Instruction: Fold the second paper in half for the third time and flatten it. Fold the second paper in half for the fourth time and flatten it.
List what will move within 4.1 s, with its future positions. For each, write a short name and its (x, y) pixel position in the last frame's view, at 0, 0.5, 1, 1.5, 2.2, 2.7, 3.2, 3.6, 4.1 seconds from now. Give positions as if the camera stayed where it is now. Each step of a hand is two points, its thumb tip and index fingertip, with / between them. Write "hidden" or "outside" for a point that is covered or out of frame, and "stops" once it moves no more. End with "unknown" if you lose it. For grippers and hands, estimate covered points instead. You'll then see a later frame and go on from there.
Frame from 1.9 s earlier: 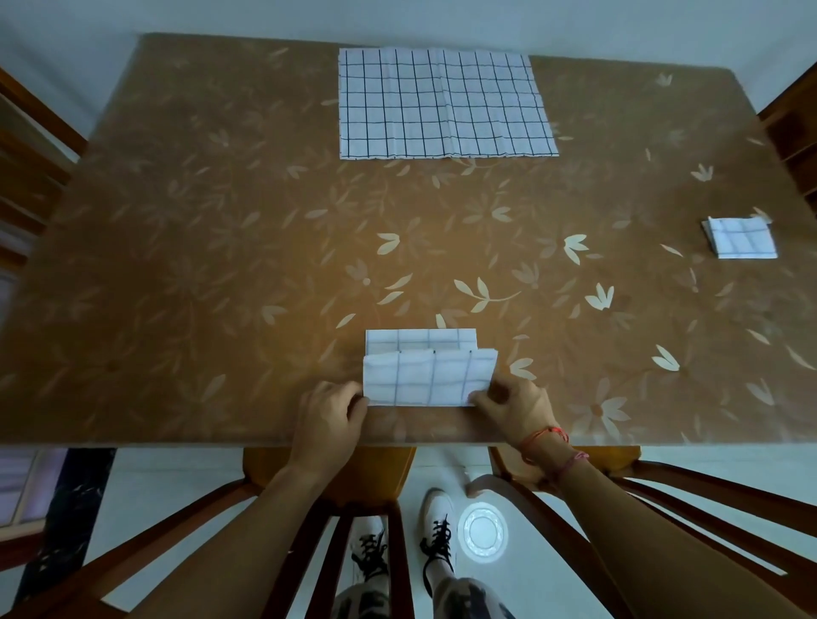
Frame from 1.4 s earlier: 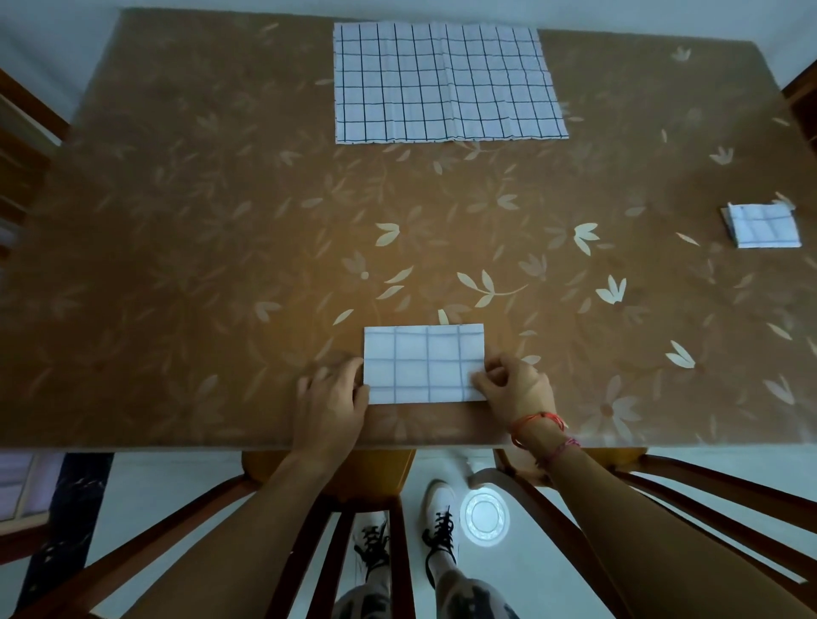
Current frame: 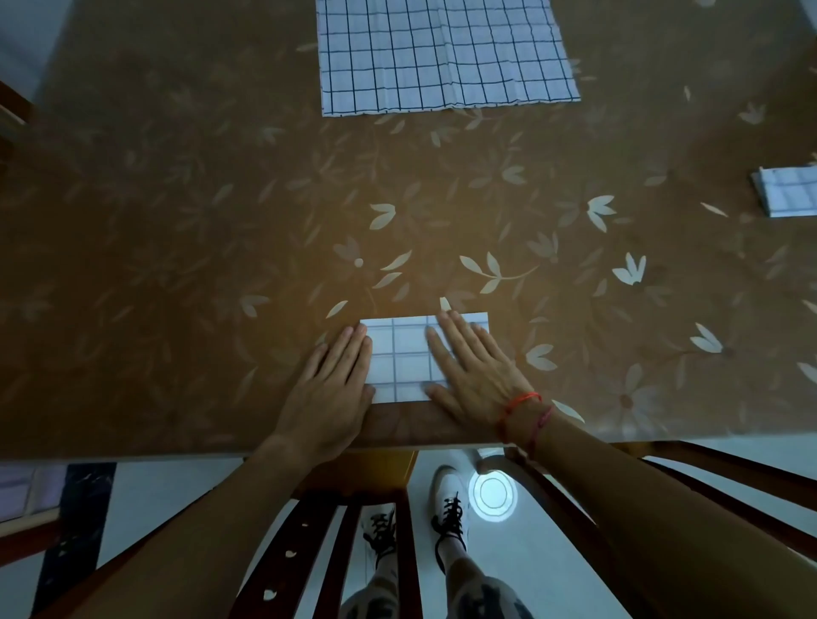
left hand: (370, 381)/(363, 341) (371, 381)/(364, 341) (369, 354)/(377, 313) (347, 338)/(381, 305) (388, 415)/(397, 371) (391, 403)/(394, 397) (382, 380)/(383, 376) (384, 373)/(378, 346) (382, 371)/(382, 345)
right hand: (425, 379)/(436, 329) (462, 377)/(479, 335) (482, 433)/(498, 388) (467, 330)/(462, 327) (464, 369)/(469, 372) (489, 397)/(465, 376) (472, 396)/(466, 396) (457, 361)/(463, 334) (459, 358)/(463, 319)

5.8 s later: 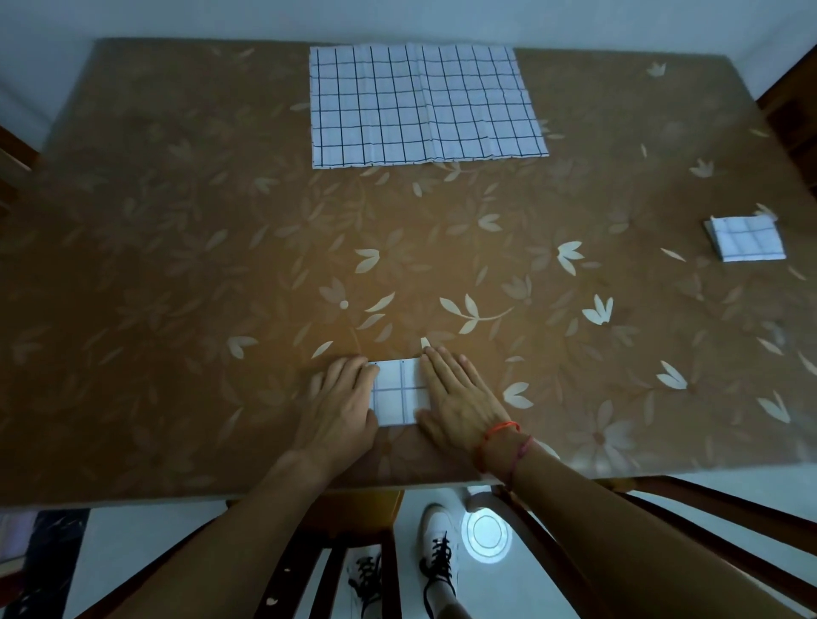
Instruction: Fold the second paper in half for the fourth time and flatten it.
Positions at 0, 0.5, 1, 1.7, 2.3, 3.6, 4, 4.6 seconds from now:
white grid-patterned paper: (402, 392) (407, 372) (413, 350) (472, 341) (548, 372) (516, 375) (513, 373) (508, 378)

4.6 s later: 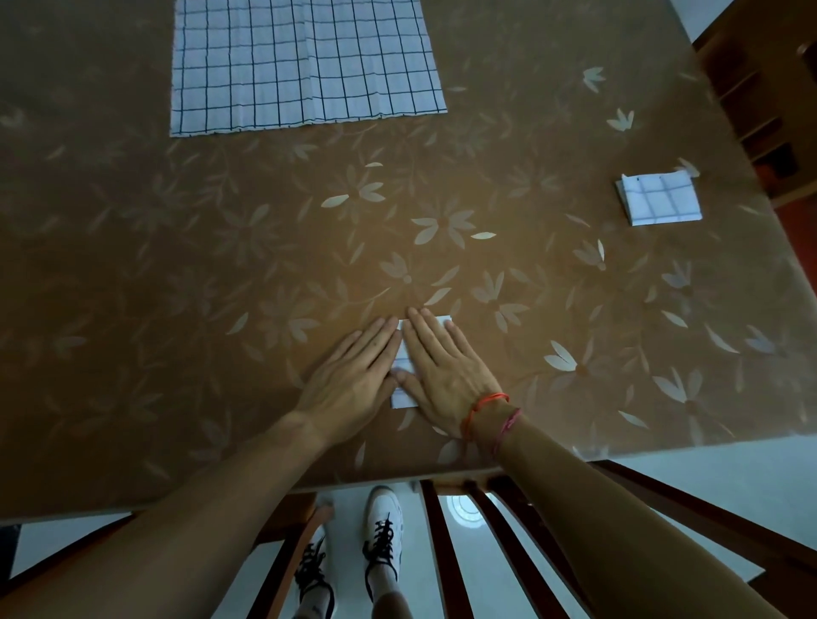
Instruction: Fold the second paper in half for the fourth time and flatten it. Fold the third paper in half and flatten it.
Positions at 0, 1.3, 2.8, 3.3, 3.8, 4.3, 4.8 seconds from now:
white grid-patterned paper: (415, 362) (426, 361) (435, 353) stops
white grid-patterned paper: (304, 51) (304, 51) (304, 51) (304, 51) (304, 51) (301, 64) (294, 80)
left hand: (395, 370)/(394, 329) (382, 353)/(393, 355) (200, 263)/(183, 234) (169, 168)/(170, 155) (224, 139)/(211, 118) (216, 131)/(215, 145) (228, 144)/(204, 130)
right hand: (406, 346)/(418, 328) (465, 327)/(457, 366) (306, 231)/(338, 188) (350, 268)/(355, 228) (290, 136)/(295, 103) (277, 131)/(299, 114) (299, 131)/(299, 128)

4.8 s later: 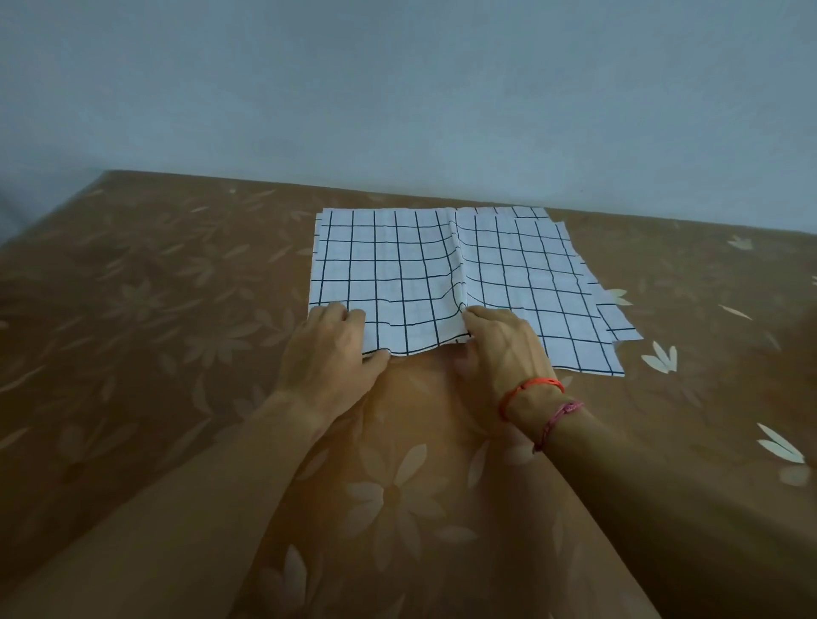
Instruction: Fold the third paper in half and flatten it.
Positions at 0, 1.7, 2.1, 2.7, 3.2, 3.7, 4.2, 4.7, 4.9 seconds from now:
white grid-patterned paper: (457, 283) (276, 454) (264, 605) outside outside outside outside outside outside
right hand: (477, 348)/(471, 341) outside unknown

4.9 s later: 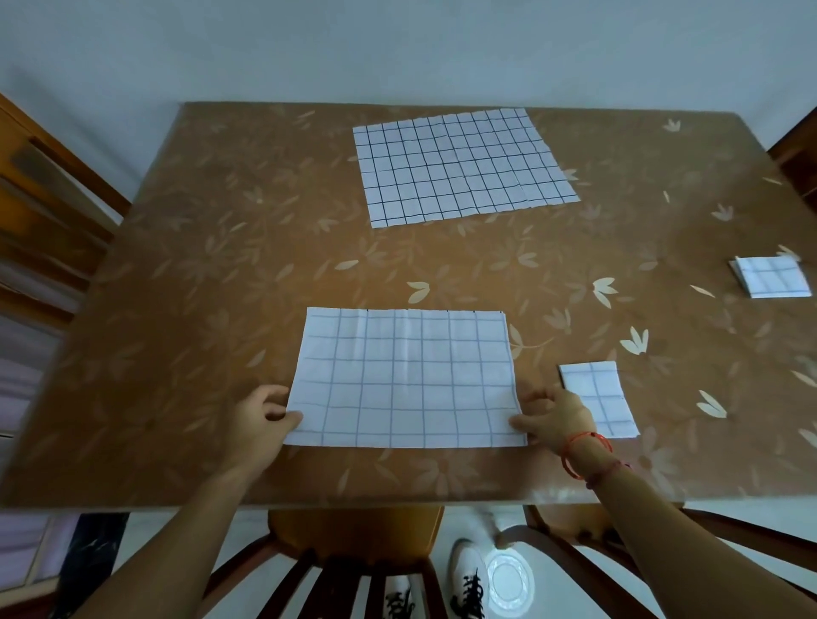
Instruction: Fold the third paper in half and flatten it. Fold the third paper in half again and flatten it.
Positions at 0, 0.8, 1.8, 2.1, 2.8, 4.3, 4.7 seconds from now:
white grid-patterned paper: (407, 378) (405, 379) (406, 384) (405, 383) (406, 381) (446, 384) (460, 404)
left hand: (301, 411)/(288, 391) (387, 482)/(380, 441) (328, 488)/(305, 438) (338, 470)/(315, 438) (410, 454)/(405, 419) (452, 451)/(448, 406) (424, 472)/(445, 434)
right hand: (512, 419)/(527, 402) (391, 499)/(397, 451) (465, 489)/(499, 436) (477, 481)/(502, 432) (519, 402)/(520, 411) (526, 412)/(522, 411) unknown

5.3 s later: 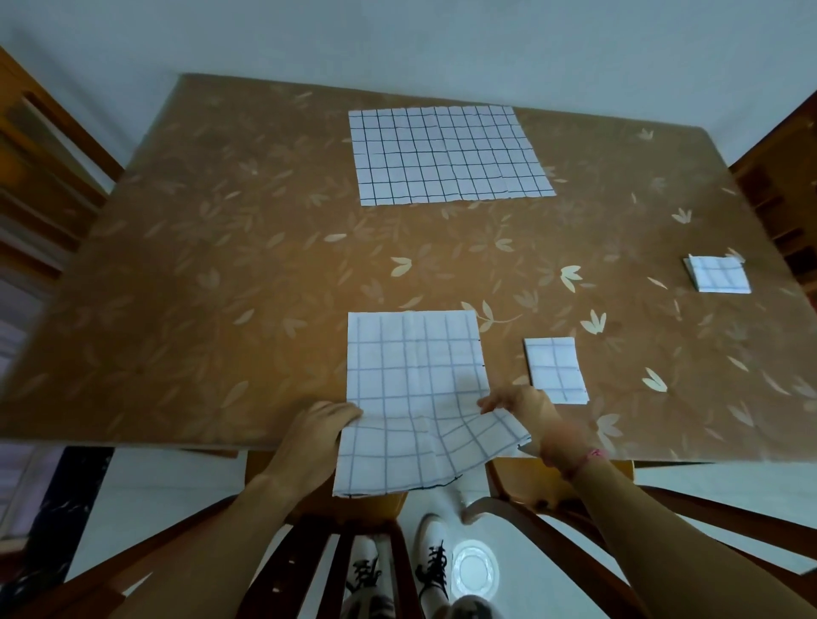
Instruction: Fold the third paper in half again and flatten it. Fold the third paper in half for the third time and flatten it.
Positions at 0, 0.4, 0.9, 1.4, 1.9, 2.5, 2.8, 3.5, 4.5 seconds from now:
white grid-patterned paper: (421, 400) (421, 362) (418, 361) (416, 358) (417, 359) (416, 361) (416, 362) (417, 360) (443, 357)
left hand: (348, 435)/(361, 409) (351, 396)/(354, 403) (353, 400)/(350, 392) (371, 414)/(372, 396) (405, 443)/(400, 410) (365, 445)/(355, 410) (367, 442)/(356, 407) (364, 441)/(356, 409) (412, 416)/(407, 382)
right hand: (508, 438)/(496, 438) (478, 377)/(490, 379) (482, 383)/(490, 357) (460, 378)/(468, 353) (403, 454)/(410, 413) (458, 460)/(479, 415) (456, 440)/(475, 398) (472, 345)/(476, 359) (488, 371)/(498, 379)

